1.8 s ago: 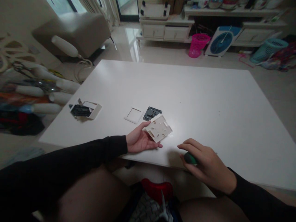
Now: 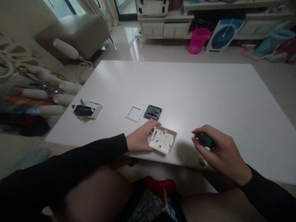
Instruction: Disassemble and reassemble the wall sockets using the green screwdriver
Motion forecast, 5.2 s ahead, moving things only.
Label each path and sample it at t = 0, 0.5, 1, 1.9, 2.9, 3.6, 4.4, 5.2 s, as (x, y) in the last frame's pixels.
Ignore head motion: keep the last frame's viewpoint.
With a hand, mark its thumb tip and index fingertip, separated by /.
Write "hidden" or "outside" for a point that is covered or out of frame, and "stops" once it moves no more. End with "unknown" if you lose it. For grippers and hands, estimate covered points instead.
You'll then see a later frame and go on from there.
cream plastic socket back box: (162, 140) (163, 148) (166, 144) (172, 134) (179, 128) stops
dark socket module with white face: (153, 113) (153, 113) (153, 113) (153, 113) (160, 117) (174, 146) (176, 144) (174, 149)
green-handled screwdriver: (205, 141) (195, 148) (195, 146) (199, 132) (202, 140) (196, 155) (198, 158) (196, 160)
left hand: (161, 149)/(163, 128) (160, 154)/(167, 134) (164, 164)/(166, 134) (165, 143)/(171, 123) (159, 122)/(160, 115) (171, 151)/(175, 144) (164, 140)/(176, 133) (163, 140)/(173, 139)
right hand: (194, 140)/(193, 138) (191, 148)/(188, 148) (190, 147)/(185, 144) (193, 133)/(192, 113) (196, 135)/(195, 124) (179, 146)/(186, 153) (186, 145)/(184, 148) (184, 148)/(183, 154)

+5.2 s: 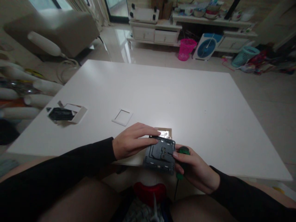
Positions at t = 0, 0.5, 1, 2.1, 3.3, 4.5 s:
cream plastic socket back box: (164, 133) (164, 133) (164, 133) (164, 133) (165, 147) (161, 123)
dark socket module with white face: (160, 154) (157, 136) (160, 142) (158, 186) (194, 127) (192, 114)
green-handled screwdriver: (182, 164) (182, 156) (184, 157) (179, 169) (215, 140) (208, 129)
left hand: (150, 144)/(160, 143) (154, 133)/(149, 135) (157, 140)/(149, 140) (156, 182)/(153, 187) (156, 154)/(156, 149) (155, 131)/(151, 132)
right hand: (170, 152)/(171, 158) (168, 147)/(167, 148) (168, 150)/(169, 149) (163, 183)/(171, 177) (199, 129)/(211, 138) (198, 117)/(207, 121)

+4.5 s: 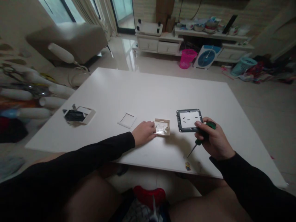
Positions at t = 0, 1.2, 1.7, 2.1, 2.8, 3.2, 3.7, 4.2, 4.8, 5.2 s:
cream plastic socket back box: (162, 127) (161, 112) (161, 112) (161, 116) (160, 112) stops
dark socket module with white face: (190, 120) (176, 93) (162, 106) (161, 110) (161, 107) (162, 110) stops
green-handled screwdriver: (203, 134) (176, 106) (176, 108) (174, 108) (190, 109) (184, 102) (182, 103) (181, 103) (181, 104) (179, 104)
left hand: (156, 135)/(153, 136) (152, 106)/(153, 107) (160, 118)/(156, 98) (162, 119)/(160, 103) (163, 116)/(159, 103) (164, 119)/(161, 105) (164, 119)/(162, 105) (165, 119)/(162, 105) (163, 118)/(163, 105) (162, 118)/(163, 105)
right hand: (194, 123)/(203, 126) (179, 89)/(179, 91) (167, 100)/(169, 104) (163, 102)/(164, 104) (196, 101)/(188, 102) (194, 100)/(185, 100) (190, 100)/(183, 101) (189, 100)/(182, 101) (189, 100)/(182, 101) (173, 105)/(177, 102)

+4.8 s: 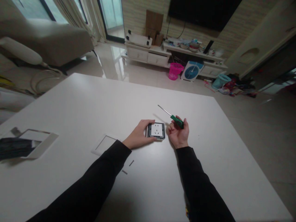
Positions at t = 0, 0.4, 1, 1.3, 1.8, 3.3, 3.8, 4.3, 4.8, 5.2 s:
green-handled screwdriver: (176, 120) (173, 121) (170, 121) (170, 121) (170, 121) (159, 140) (159, 140) (175, 129) (180, 125) (180, 125)
small metal screw: (131, 163) (131, 163) (131, 163) (131, 163) (131, 163) (131, 163) (132, 163) (148, 136) (152, 124) (151, 124)
left hand: (155, 139)/(155, 122) (155, 138)/(155, 123) (154, 138)/(155, 123) (155, 138)/(155, 123) (154, 138)/(155, 123) (150, 124)/(151, 121) (151, 126)/(152, 121) (147, 123)/(150, 125) (153, 129)/(153, 126) (152, 126)/(151, 124)
right hand: (184, 117)/(177, 117) (167, 122)/(171, 119) (163, 126)/(167, 120) (162, 126)/(167, 120) (163, 126)/(167, 119) (155, 139)/(157, 139) (153, 138)/(156, 139) (177, 123)/(177, 128) (184, 121)/(182, 126) (185, 121)/(183, 126)

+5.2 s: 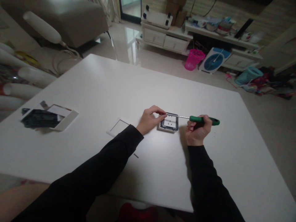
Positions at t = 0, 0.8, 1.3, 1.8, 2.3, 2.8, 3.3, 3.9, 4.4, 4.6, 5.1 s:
green-handled screwdriver: (197, 119) (197, 119) (197, 119) (197, 119) (195, 116) (195, 116) (196, 116) (208, 96) (204, 86) (200, 81) (196, 63)
left hand: (166, 116)/(165, 114) (166, 115)/(166, 115) (166, 115)/(166, 114) (165, 115)/(165, 114) (166, 117)/(167, 116) (166, 117)/(167, 115) (167, 120)/(166, 114) (183, 115)/(189, 107) (189, 108)/(190, 100) (189, 103)/(190, 96) (189, 92)/(190, 78)
right hand: (205, 116)/(201, 120) (205, 115)/(200, 121) (205, 115)/(200, 121) (205, 113)/(200, 121) (201, 111)/(195, 116) (203, 110)/(195, 117) (202, 110)/(195, 116) (194, 91)/(199, 103) (185, 84)/(194, 95) (186, 88)/(194, 91) (184, 115)/(184, 113)

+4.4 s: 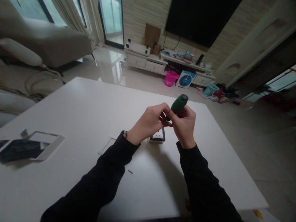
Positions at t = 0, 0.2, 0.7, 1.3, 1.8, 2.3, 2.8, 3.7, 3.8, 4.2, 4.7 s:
green-handled screwdriver: (176, 107) (173, 104) (168, 94) (167, 106) (168, 109) (169, 109) (168, 109) (167, 108) (167, 108) (166, 107) (163, 100)
left hand: (169, 121)/(169, 116) (169, 118)/(168, 114) (168, 111)/(166, 102) (168, 117)/(166, 111) (167, 121)/(167, 114) (167, 121)/(167, 115) (167, 121)/(167, 114) (167, 120)/(168, 112) (168, 119)/(168, 112) (169, 117)/(168, 112) (166, 112)/(165, 107)
right hand: (163, 107)/(171, 113) (164, 110)/(170, 110) (167, 127)/(168, 125) (160, 133)/(160, 128) (158, 131)/(157, 131) (158, 131)/(158, 133) (158, 131)/(158, 134) (158, 131)/(157, 133) (158, 131)/(158, 134) (157, 132)/(158, 131) (150, 140)/(155, 127)

